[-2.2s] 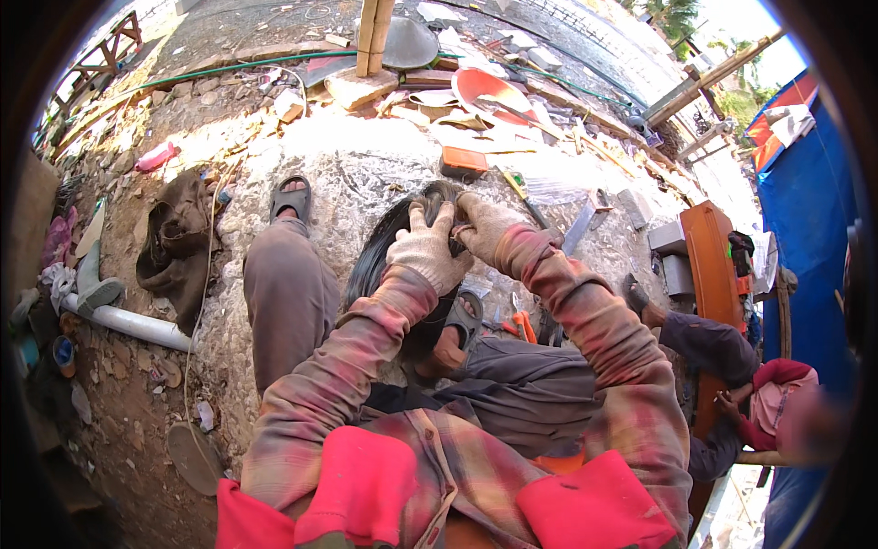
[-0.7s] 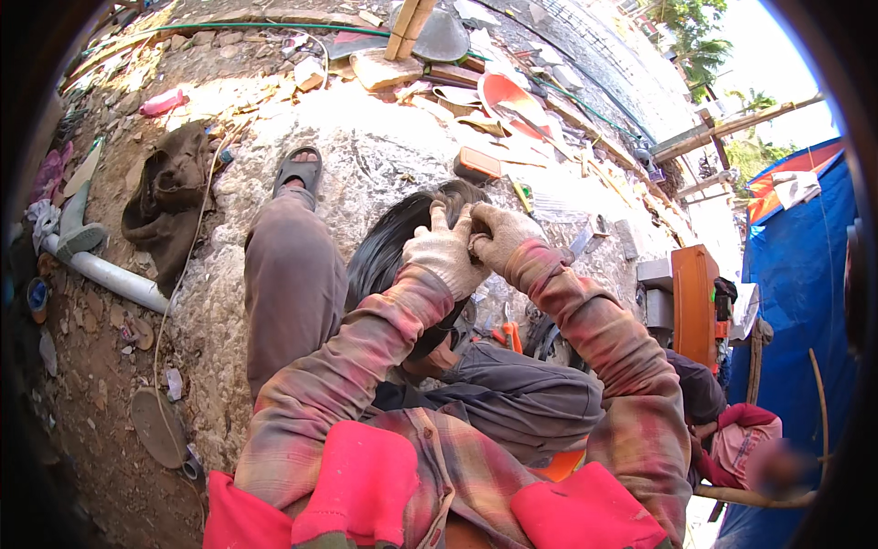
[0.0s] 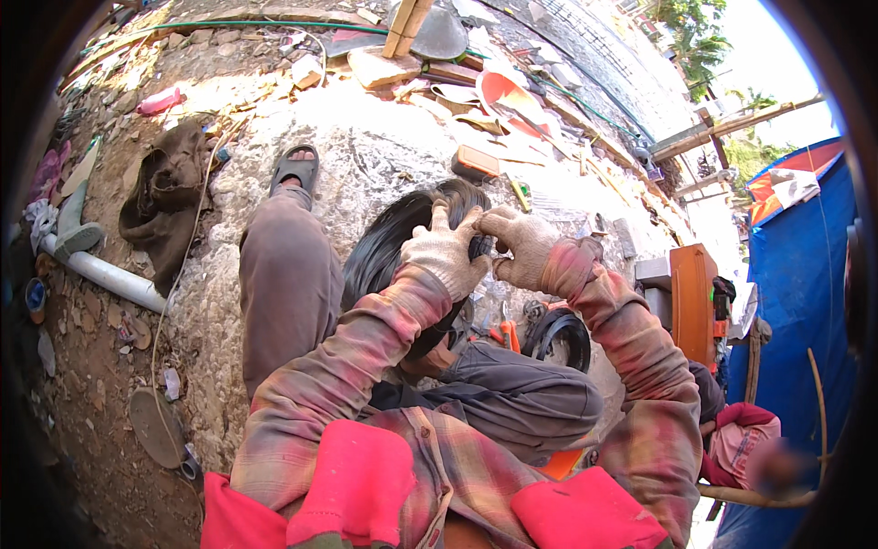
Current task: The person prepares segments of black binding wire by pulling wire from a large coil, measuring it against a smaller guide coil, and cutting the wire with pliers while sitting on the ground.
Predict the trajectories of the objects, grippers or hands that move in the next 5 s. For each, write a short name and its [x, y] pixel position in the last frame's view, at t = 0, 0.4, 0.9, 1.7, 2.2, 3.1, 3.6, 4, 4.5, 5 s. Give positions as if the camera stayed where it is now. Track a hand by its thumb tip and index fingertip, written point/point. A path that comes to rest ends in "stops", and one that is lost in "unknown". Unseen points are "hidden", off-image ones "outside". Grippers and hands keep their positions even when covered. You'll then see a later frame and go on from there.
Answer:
large coil of black wire: [405, 255] [403, 256] [404, 259] [405, 250] [411, 253] [403, 252] [411, 251] [408, 253] [403, 247] [424, 247]
left hand: [482, 263]/[473, 212] [480, 262]/[473, 212] [484, 264]/[481, 218] [482, 264]/[474, 212] [481, 261]/[476, 216] [476, 262]/[461, 211] [487, 263]/[468, 213] [487, 263]/[470, 215] [472, 264]/[461, 213] [486, 277]/[440, 203]
right hand: [499, 254]/[479, 234] [494, 251]/[489, 244] [490, 260]/[488, 262] [488, 244]/[490, 240] [504, 252]/[489, 238] [498, 265]/[487, 248] [492, 253]/[498, 246] [514, 261]/[490, 243] stops

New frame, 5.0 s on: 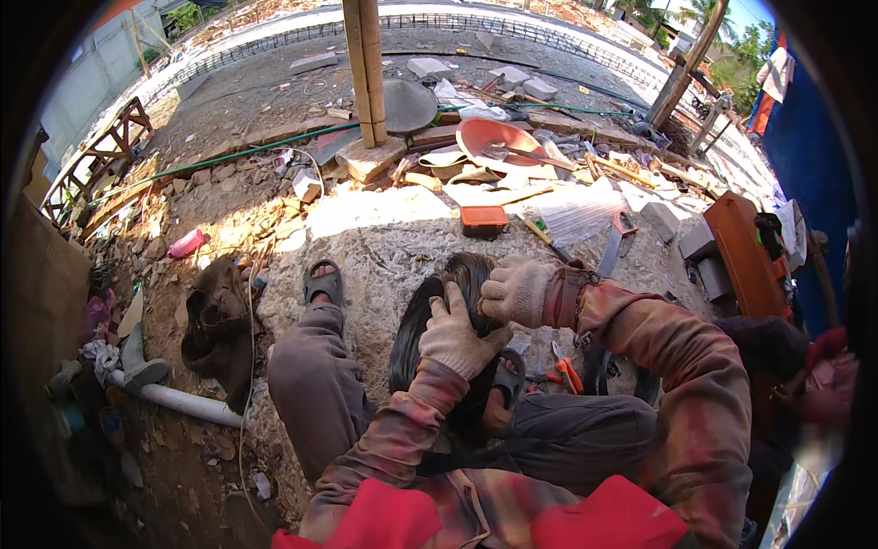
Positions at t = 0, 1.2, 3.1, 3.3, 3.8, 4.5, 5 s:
large coil of black wire: [439, 329] [456, 344] [457, 311] [461, 313] [473, 315] stops
left hand: [505, 336]/[442, 284] [434, 311]/[458, 325] [398, 246]/[386, 252] [419, 280]/[387, 286] [434, 312]/[395, 312] [419, 283]/[390, 269] [252, 178]/[236, 161]
right hand: [503, 312]/[493, 308] [494, 360]/[495, 352] [501, 297]/[527, 298] [493, 316]/[530, 297] [442, 327]/[454, 332] [472, 301]/[477, 302] [585, 247]/[586, 254]

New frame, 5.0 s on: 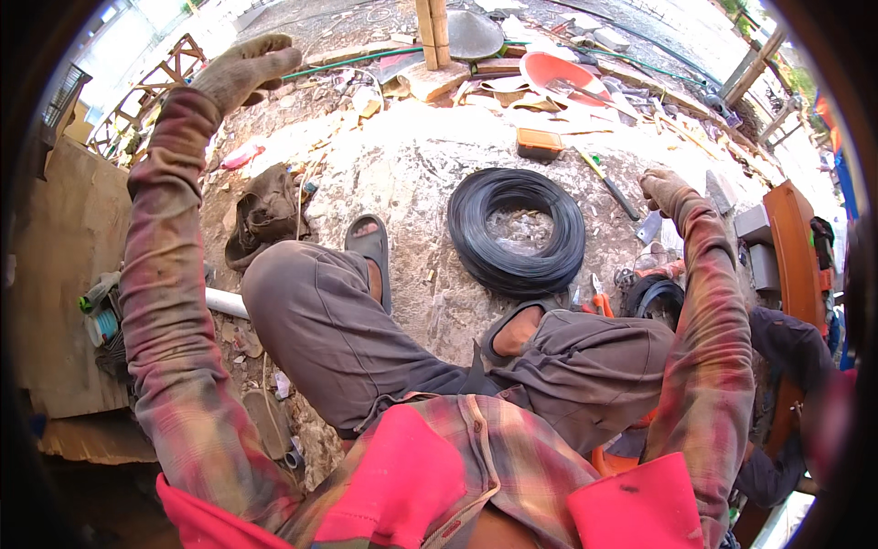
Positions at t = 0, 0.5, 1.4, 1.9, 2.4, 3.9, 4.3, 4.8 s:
thin strand of binding wire: hidden hidden [421, 173] hidden hidden [414, 162] [422, 154] [432, 145]
left hand: [310, 56]/[297, 51] [448, 203]/[437, 190] [425, 209]/[426, 201] [438, 214]/[434, 210] [371, 94]/[367, 101] [222, 218]/[221, 219] [323, 131]/[338, 142] [220, 115]/[223, 120]
right hand: [640, 177]/[641, 187] [617, 228]/[617, 233] [564, 357]/[555, 364] [577, 319]/[569, 328] [583, 228]/[573, 230] [524, 145]/[520, 148] [475, 107]/[466, 102] [439, 194]/[427, 187]

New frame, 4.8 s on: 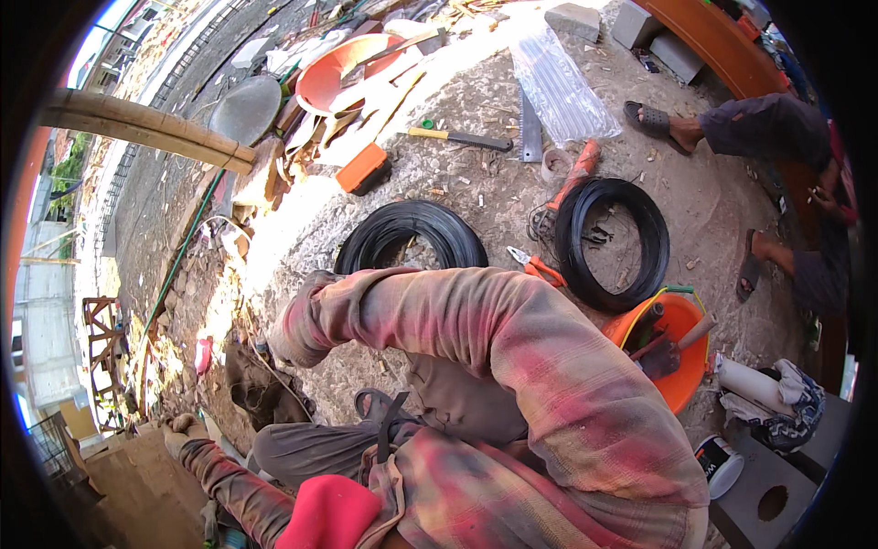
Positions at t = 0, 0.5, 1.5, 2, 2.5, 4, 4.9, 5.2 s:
left hand: [158, 418]/[164, 422] [235, 446]/[239, 445] [309, 390]/[309, 398] [296, 370]/[299, 372] [250, 404]/[248, 399] [287, 341]/[292, 338] [225, 359]/[230, 352] [211, 372]/[213, 362]
right hand: [307, 357]/[298, 352] [277, 312]/[287, 306] [398, 316]/[393, 312] [406, 310]/[401, 308] [379, 299]/[387, 295] [326, 99]/[332, 94] [437, 95]/[441, 93] [425, 97]/[426, 93]

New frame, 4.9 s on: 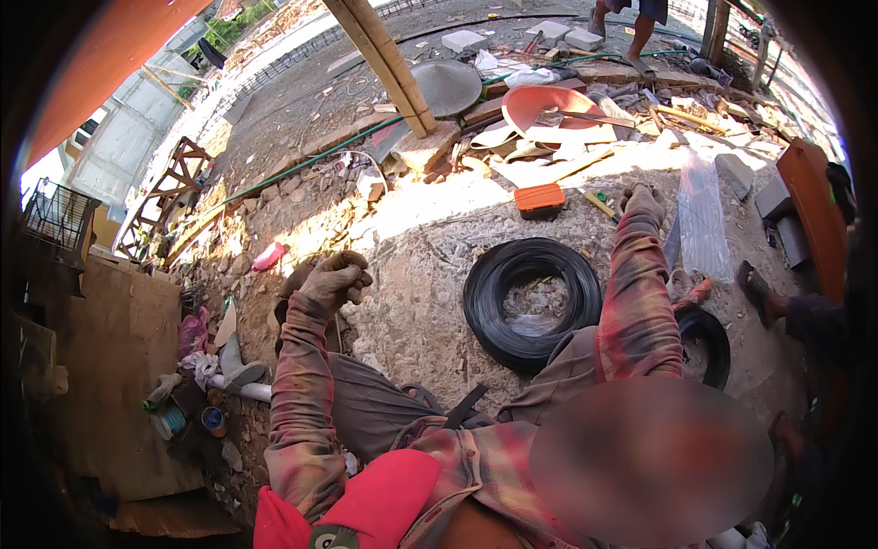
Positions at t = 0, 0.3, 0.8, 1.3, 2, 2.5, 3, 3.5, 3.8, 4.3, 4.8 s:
thin strand of binding wire: hidden hidden hidden hidden [430, 188] [454, 195] hidden hidden hidden hidden hidden
left hand: [354, 267]/[361, 264] [322, 269]/[329, 262] [268, 271]/[275, 256] [270, 257]/[280, 251] [400, 196]/[409, 190] [426, 208]/[437, 211] [444, 215]/[451, 221] [448, 210]/[454, 211] [452, 217]/[458, 217] [441, 213]/[448, 217] [424, 212]/[433, 217]
right hand: [636, 182]/[638, 183] [630, 179]/[629, 176] [629, 196]/[626, 197] [628, 194]/[625, 195] [456, 204]/[447, 199] [477, 192]/[472, 192] [473, 221]/[462, 217] [483, 212]/[474, 202] [474, 221]/[466, 210] [463, 220]/[460, 205] [442, 216]/[438, 213]

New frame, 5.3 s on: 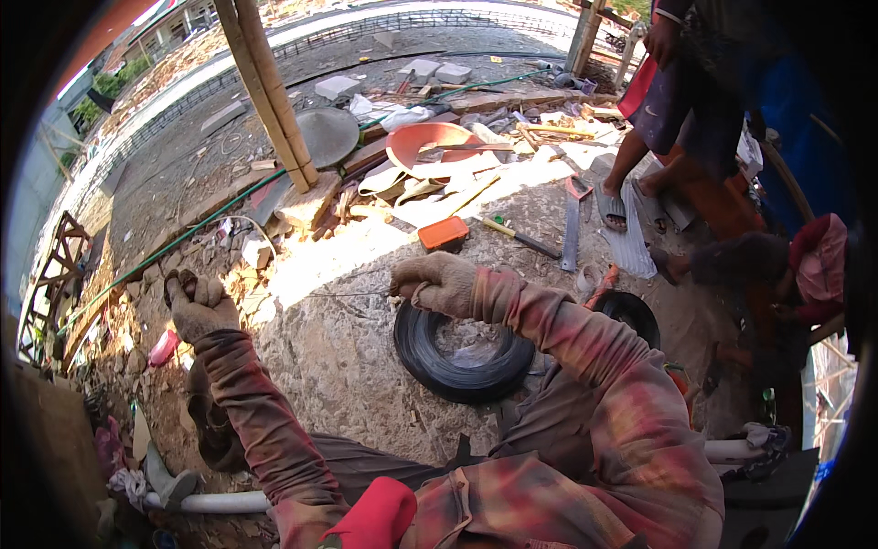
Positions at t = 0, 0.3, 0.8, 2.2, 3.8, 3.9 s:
thin strand of binding wire: [329, 294] [323, 292] hidden [340, 338] hidden hidden
left hand: [170, 275]/[183, 279] [156, 311]/[168, 313] [169, 292]/[181, 297] [160, 325]/[162, 330] [175, 410]/[185, 403] [180, 386]/[189, 378]
right hand: [414, 297]/[394, 291] [456, 271]/[439, 262] [485, 230]/[477, 223] [491, 315]/[481, 318] [436, 348]/[400, 318] [426, 368]/[395, 329]

